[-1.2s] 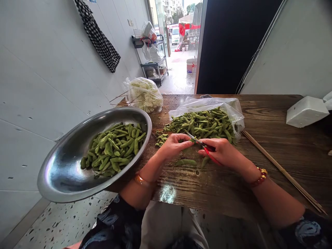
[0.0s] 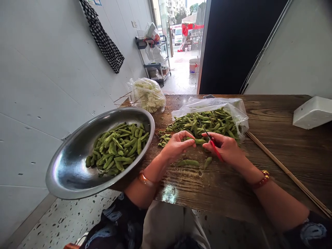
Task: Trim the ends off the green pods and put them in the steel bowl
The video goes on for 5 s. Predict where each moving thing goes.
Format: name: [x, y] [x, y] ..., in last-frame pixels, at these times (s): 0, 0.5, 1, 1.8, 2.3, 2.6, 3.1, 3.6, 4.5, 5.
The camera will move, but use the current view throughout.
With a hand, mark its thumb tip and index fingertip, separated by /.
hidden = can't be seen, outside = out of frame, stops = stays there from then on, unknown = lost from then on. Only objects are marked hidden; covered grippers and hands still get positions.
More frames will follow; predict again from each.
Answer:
red-handled scissors: [212, 144] [209, 144] [207, 143] [208, 142] [217, 138] [218, 137] [219, 137] [220, 135] [216, 138] [210, 142]
green pod: [199, 141] [203, 146] [197, 138] [195, 138] [178, 132] [155, 135] hidden hidden hidden hidden
long green pod: [189, 163] [189, 163] [189, 163] [189, 163] [189, 163] [189, 163] [189, 163] [189, 163] [199, 138] [202, 137]
left hand: [198, 140]/[194, 140] [204, 147]/[201, 148] [196, 137]/[194, 137] [195, 137]/[192, 139] [184, 134]/[183, 135] [156, 135]/[155, 135] [173, 142]/[174, 139] [170, 138]/[172, 133] [205, 140]/[200, 138] [206, 140]/[204, 140]
right hand: [203, 146]/[203, 136] [203, 148]/[200, 136] [200, 152]/[200, 138] [203, 146]/[203, 137] [211, 139]/[212, 130] [212, 139]/[213, 130] [215, 136]/[216, 126] [215, 135]/[215, 127] [210, 140]/[209, 131] [204, 148]/[203, 136]

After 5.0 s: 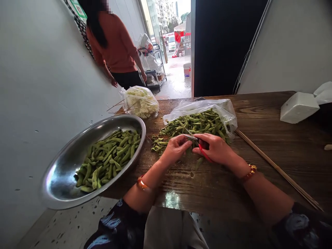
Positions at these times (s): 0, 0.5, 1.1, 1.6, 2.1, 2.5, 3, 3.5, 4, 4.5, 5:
red-handled scissors: [199, 144] [197, 145] [197, 145] [200, 142] [204, 145] [201, 142] [208, 137] [203, 138] [197, 145] stops
long green pod: [191, 139] [188, 142] [188, 142] [182, 135] [187, 136] [186, 135] [177, 141] hidden hidden hidden hidden
left hand: [194, 142]/[193, 142] [193, 144]/[196, 143] [192, 145]/[192, 146] [177, 133]/[177, 133] [185, 139]/[185, 138] [184, 137]/[183, 136] [179, 134]/[179, 134] [188, 146]/[189, 144] [192, 143]/[190, 141] [190, 143]/[188, 140] [186, 138]/[183, 138]
right hand: [193, 150]/[193, 138] [193, 153]/[192, 140] [193, 152]/[192, 142] [195, 147]/[195, 135] [195, 146]/[197, 134] [194, 145]/[195, 135] [199, 137]/[201, 129] [196, 141]/[197, 133] [192, 152]/[191, 140] [193, 150]/[193, 143] [191, 152]/[191, 139]

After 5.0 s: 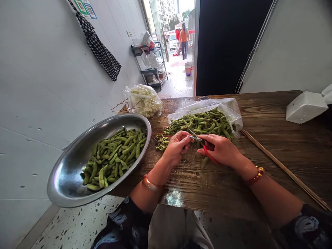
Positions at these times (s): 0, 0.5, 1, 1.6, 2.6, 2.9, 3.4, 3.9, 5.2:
red-handled scissors: [203, 142] [203, 143] [212, 136] [208, 138] [203, 144] [203, 144] [204, 142] [204, 142] [226, 127]
green pod: [193, 138] [195, 141] [189, 146] hidden hidden hidden hidden hidden hidden
short green pod: [205, 162] [205, 162] [205, 162] [203, 154] [191, 140] [191, 140] [194, 140] [191, 136] hidden
left hand: [193, 137]/[190, 137] [195, 137]/[192, 141] [197, 137]/[196, 143] [204, 156]/[203, 156] [200, 143]/[197, 142] [200, 144]/[198, 143] [196, 141]/[194, 140] [190, 135]/[186, 136] [190, 136]/[188, 135]
right hand: [198, 151]/[197, 138] [198, 151]/[198, 140] [204, 140]/[205, 130] [202, 143]/[202, 132] [199, 154]/[196, 139] [199, 152]/[197, 141] [200, 149]/[199, 140] [199, 150]/[198, 137] [219, 126]/[215, 120]

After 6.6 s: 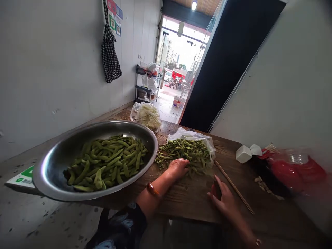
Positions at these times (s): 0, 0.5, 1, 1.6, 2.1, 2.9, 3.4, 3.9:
red-handled scissors: [215, 188] [221, 190] [223, 187] [225, 189] [225, 188] [227, 193] [195, 164] [194, 162]
green pod: hidden hidden hidden hidden hidden [191, 161] [188, 155] [191, 155]
left hand: [188, 170]/[189, 165] [187, 171]/[193, 165] [191, 172]/[197, 165] [194, 173]/[197, 172] [193, 167]/[193, 167] [196, 160]/[195, 162] [193, 155]/[191, 156] [194, 156]/[192, 157]
right hand: [210, 189]/[213, 175] [218, 190]/[224, 180] [221, 190]/[227, 180] [224, 190]/[230, 182] [224, 189]/[230, 182] [221, 192]/[228, 185] [191, 168]/[192, 158] [190, 166]/[191, 155]

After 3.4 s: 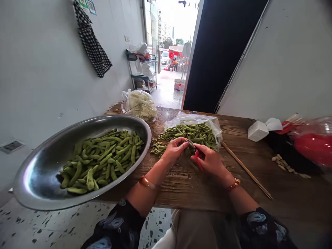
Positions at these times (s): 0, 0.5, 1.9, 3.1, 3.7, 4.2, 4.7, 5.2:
red-handled scissors: [196, 151] [194, 149] [194, 148] [194, 148] [195, 148] [194, 146] [202, 142] [201, 142]
left hand: [191, 143]/[190, 144] [193, 143]/[192, 145] [185, 139]/[180, 138] [188, 141]/[183, 141] [188, 140]/[183, 141] [184, 139]/[180, 139] [200, 155]/[196, 154] [198, 162]/[200, 160]
right hand: [191, 156]/[192, 145] [190, 155]/[190, 142] [190, 153]/[191, 141] [188, 156]/[190, 141] [188, 156]/[191, 141] [191, 149]/[191, 142] [197, 144]/[198, 136] [197, 143]/[198, 136]

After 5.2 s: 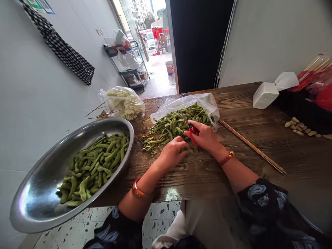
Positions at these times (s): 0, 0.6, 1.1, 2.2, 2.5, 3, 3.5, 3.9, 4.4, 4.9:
red-handled scissors: [190, 129] [184, 139] [184, 140] [185, 137] [184, 137] [184, 137] [184, 136] [192, 131] [189, 133] [185, 138]
green pod: [187, 150] [175, 135] [175, 136] [171, 134] [170, 136] [173, 133] [166, 134] hidden hidden hidden
left hand: [189, 152]/[191, 150] [177, 136]/[175, 137] [180, 138]/[180, 138] [170, 132]/[168, 134] [172, 133]/[170, 135] [174, 133]/[171, 136] [168, 129]/[165, 133] [178, 139]/[178, 139] [181, 140]/[178, 140] [177, 135]/[176, 136]
right hand: [185, 132]/[186, 123] [180, 145]/[179, 133] [179, 147]/[178, 134] [180, 143]/[179, 131] [180, 145]/[179, 133] [181, 143]/[180, 134] [180, 141]/[182, 138] [185, 132]/[185, 126] [183, 136]/[183, 128] [181, 145]/[180, 134]

